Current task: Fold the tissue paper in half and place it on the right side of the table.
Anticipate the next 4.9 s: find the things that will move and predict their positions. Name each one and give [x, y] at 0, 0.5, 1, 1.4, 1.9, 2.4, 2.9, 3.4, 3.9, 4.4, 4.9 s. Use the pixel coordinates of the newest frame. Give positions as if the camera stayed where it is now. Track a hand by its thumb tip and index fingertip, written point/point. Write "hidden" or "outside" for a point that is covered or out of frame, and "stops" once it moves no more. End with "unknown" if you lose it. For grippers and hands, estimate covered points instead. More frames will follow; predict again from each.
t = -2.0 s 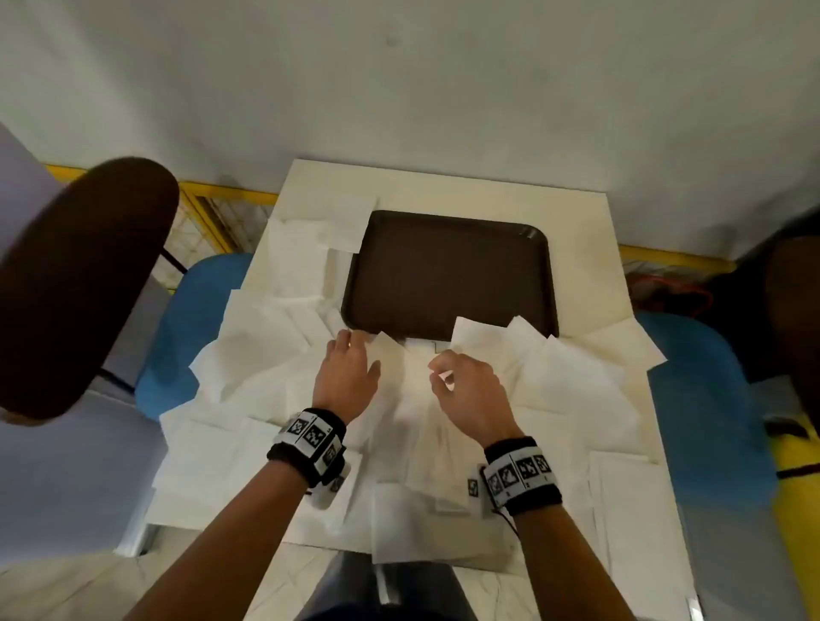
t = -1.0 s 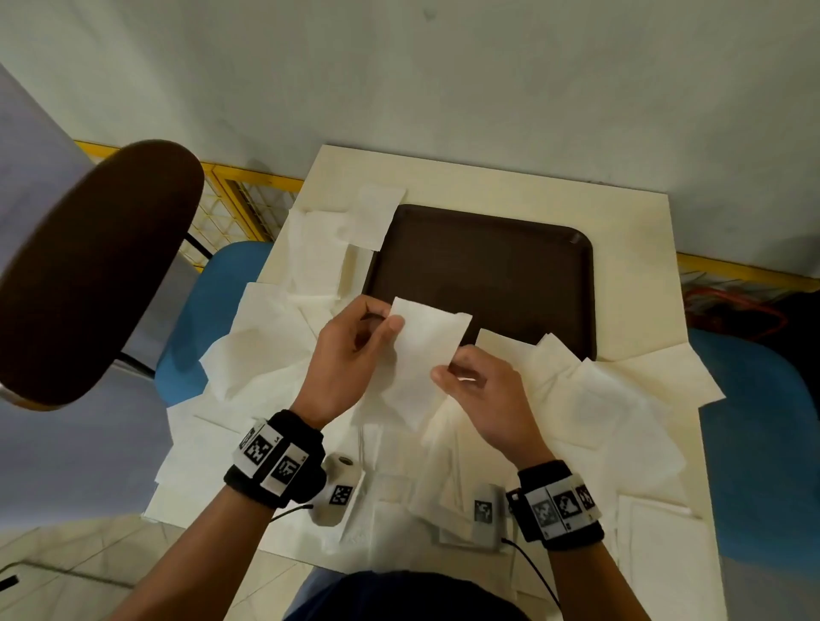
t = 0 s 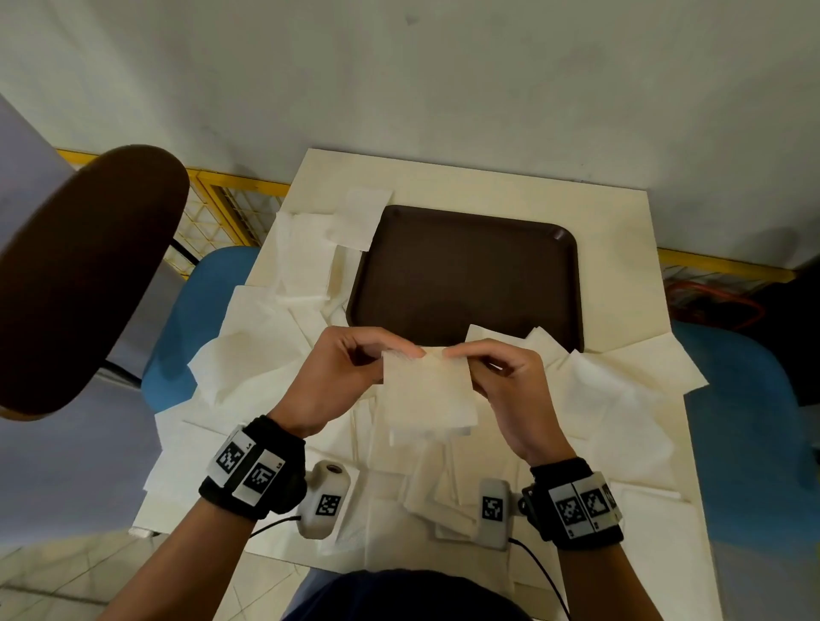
white tissue paper: [429, 389] [437, 389] [441, 379] [444, 373] [449, 380] [444, 380] [447, 447] [507, 455] [612, 388] [649, 334] [638, 287]
left hand: [393, 362]/[412, 351] [397, 358]/[414, 350] [386, 327]/[412, 322] [432, 329]/[436, 331] [443, 349]/[440, 330] [439, 356]/[439, 343] [449, 398]/[454, 401] [509, 401]/[510, 408] [602, 341]/[604, 349] [634, 289]/[609, 299] [622, 288]/[622, 278]
right hand: [466, 360]/[451, 351] [468, 361]/[453, 355] [482, 355]/[465, 353] [484, 350]/[469, 349] [488, 357]/[471, 357] [461, 369]/[463, 352] [459, 390]/[465, 398] [536, 400]/[543, 415] [648, 346]/[659, 366] [675, 327]/[685, 329] [665, 292]/[665, 287]

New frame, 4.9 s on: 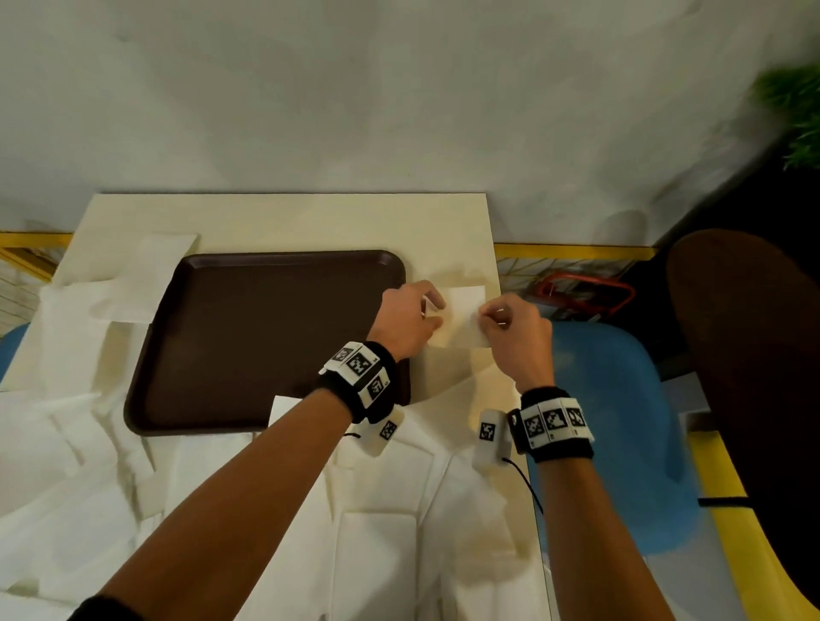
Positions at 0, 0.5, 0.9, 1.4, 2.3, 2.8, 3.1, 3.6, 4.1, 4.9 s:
white tissue paper: [459, 397] [459, 397] [459, 397] [469, 397] [298, 523] [333, 481] [296, 495] [202, 518] [181, 535] [203, 560]
left hand: [438, 321]/[437, 310] [437, 326]/[430, 308] [447, 326]/[445, 300] [400, 401]/[404, 385] [286, 497]/[282, 485] [313, 550]/[300, 477] [280, 530]/[290, 490] [173, 524]/[210, 508] [93, 515]/[168, 519] [126, 537]/[151, 514]
right hand: [485, 318]/[482, 314] [479, 319]/[481, 312] [509, 311]/[507, 308] [528, 372]/[527, 373] [367, 475]/[379, 479] [340, 489]/[359, 502] [298, 493]/[299, 489] [234, 527]/[251, 540] [228, 524]/[203, 554] [240, 510]/[229, 502]

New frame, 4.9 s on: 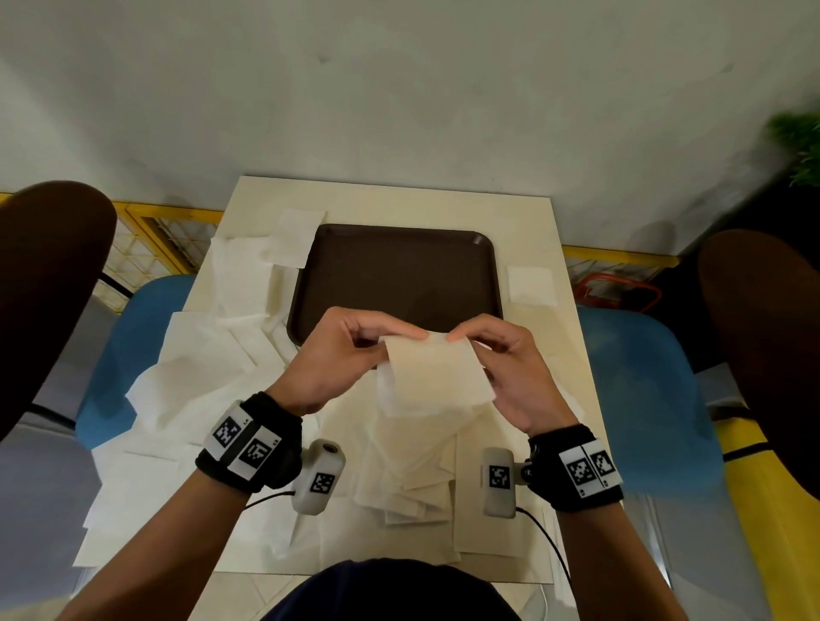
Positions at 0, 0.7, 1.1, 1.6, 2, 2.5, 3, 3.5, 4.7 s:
white tissue paper: [436, 374] [442, 374] [441, 381] [453, 374] [506, 351] [570, 291] [538, 280] [539, 283] [535, 289]
left hand: [398, 349]/[418, 333] [394, 338]/[420, 344] [426, 354]/[420, 365] [455, 353]/[454, 337] [492, 307]/[491, 316] [564, 282]/[544, 274] [522, 280]/[510, 274] [511, 276]/[514, 269] [453, 360]/[455, 356]
right hand: [458, 346]/[450, 341] [478, 340]/[469, 343] [479, 351]/[468, 358] [455, 345]/[459, 342] [555, 321]/[557, 328] [586, 291]/[594, 291] [561, 281]/[566, 280] [557, 287]/[553, 283] [503, 368]/[504, 368]

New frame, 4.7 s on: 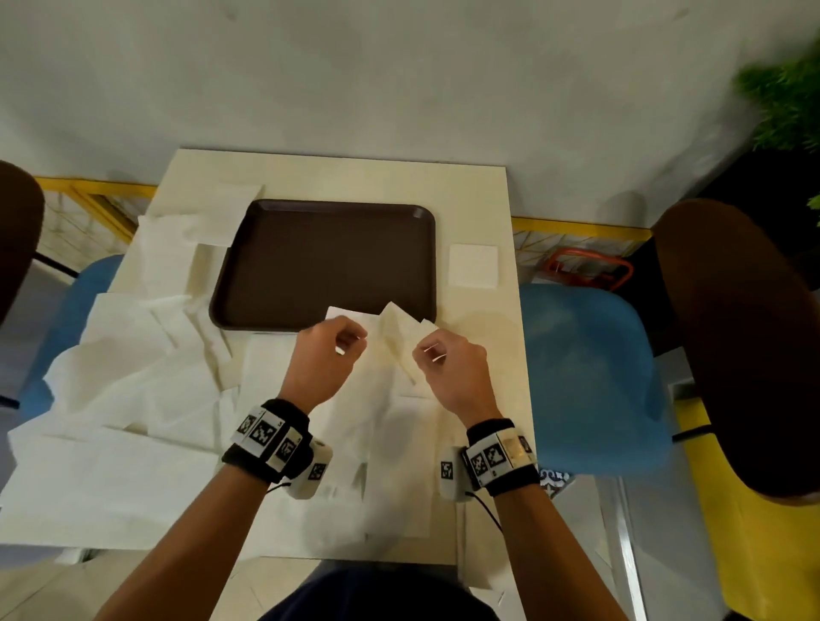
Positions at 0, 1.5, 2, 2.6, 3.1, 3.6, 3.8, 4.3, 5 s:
white tissue paper: [365, 391] [358, 390] [356, 353] [332, 342] [339, 369] [357, 371] [357, 371] [340, 368] [320, 352]
white tissue paper: hidden hidden hidden hidden [370, 389] [393, 363] [395, 363] [394, 371] [381, 406]
left hand: [362, 343]/[364, 339] [344, 385]/[336, 378] [341, 351]/[330, 367] [300, 317]/[300, 314] [302, 337]/[299, 352] [307, 369]/[300, 357] [329, 365]/[317, 356] [320, 360]/[312, 363] [306, 348]/[300, 311]
right hand: [416, 351]/[419, 350] [388, 376]/[396, 379] [391, 334]/[400, 338] [369, 370]/[365, 370] [376, 377]/[382, 390] [411, 382]/[416, 388] [410, 382]/[415, 387] [417, 376]/[424, 366] [351, 338]/[354, 315]

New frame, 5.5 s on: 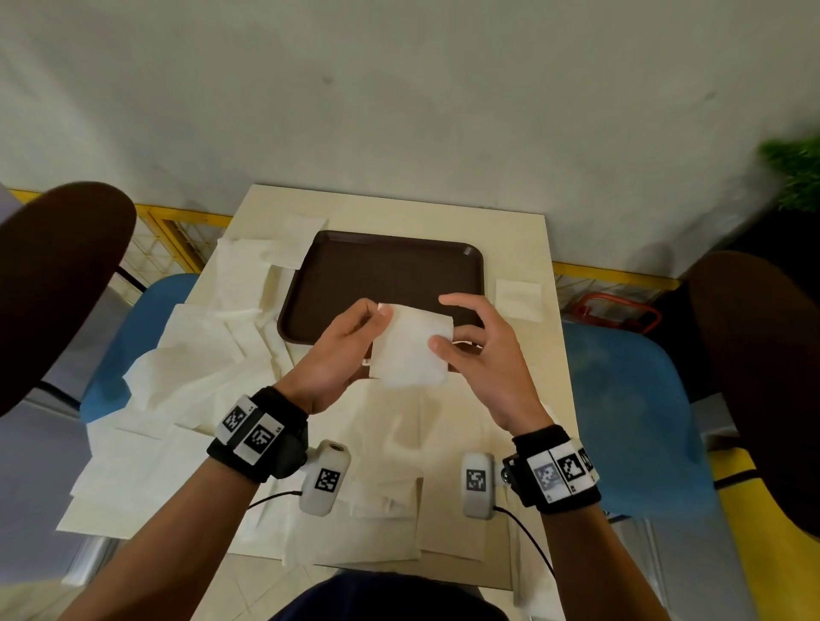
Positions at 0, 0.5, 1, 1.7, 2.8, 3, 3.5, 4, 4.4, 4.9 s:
white tissue paper: [411, 344] [424, 355] [429, 350] [425, 350] [455, 363] [468, 339] [530, 301] [524, 292] stops
left hand: [390, 310]/[389, 335] [386, 327]/[412, 334] [392, 331]/[405, 302] [377, 322]/[401, 326] [450, 313]/[450, 318] [456, 295]/[454, 304] [517, 290]/[501, 278] [500, 290]/[503, 287] stops
right hand: [432, 341]/[445, 298] [445, 342]/[451, 319] [450, 339]/[453, 323] [447, 341]/[452, 324] [458, 326]/[465, 330] [500, 324]/[510, 332] [539, 312]/[560, 308] [545, 299]/[547, 297] [541, 305]/[540, 299] [540, 300]/[541, 293]

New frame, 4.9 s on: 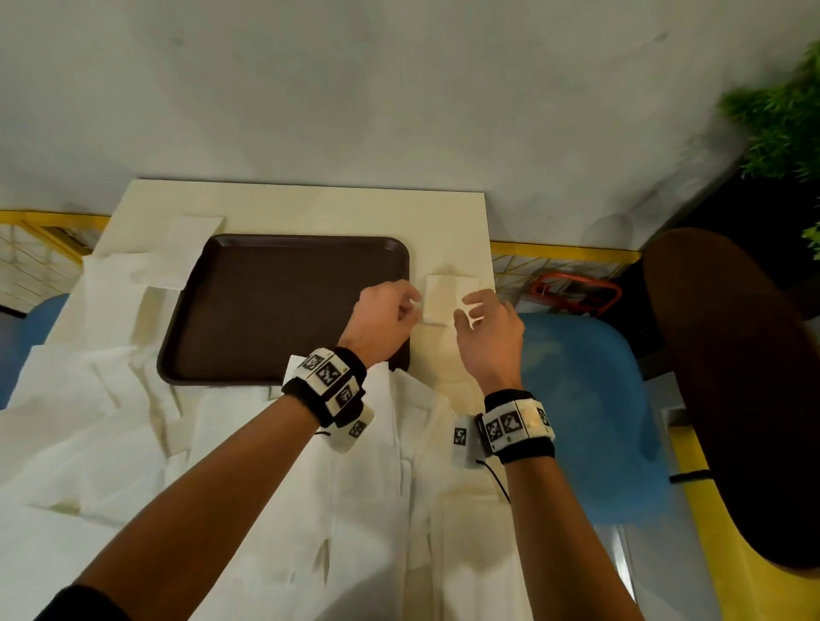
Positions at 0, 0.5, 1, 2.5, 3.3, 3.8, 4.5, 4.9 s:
white tissue paper: [369, 442] [369, 442] [370, 417] [347, 444] [346, 421] [351, 420] [378, 385] [419, 324]
left hand: [415, 309]/[416, 300] [327, 410]/[314, 408] [328, 425]/[326, 423] [248, 425]/[279, 427] [294, 440]/[271, 406] [307, 437]/[292, 420] [362, 354]/[363, 347] [384, 293]/[392, 306]
right hand: [463, 312]/[465, 303] [395, 407]/[407, 401] [380, 418]/[388, 422] [360, 425]/[333, 425] [351, 414]/[371, 394] [358, 395]/[369, 387] [397, 378]/[397, 377] [458, 337]/[457, 330]

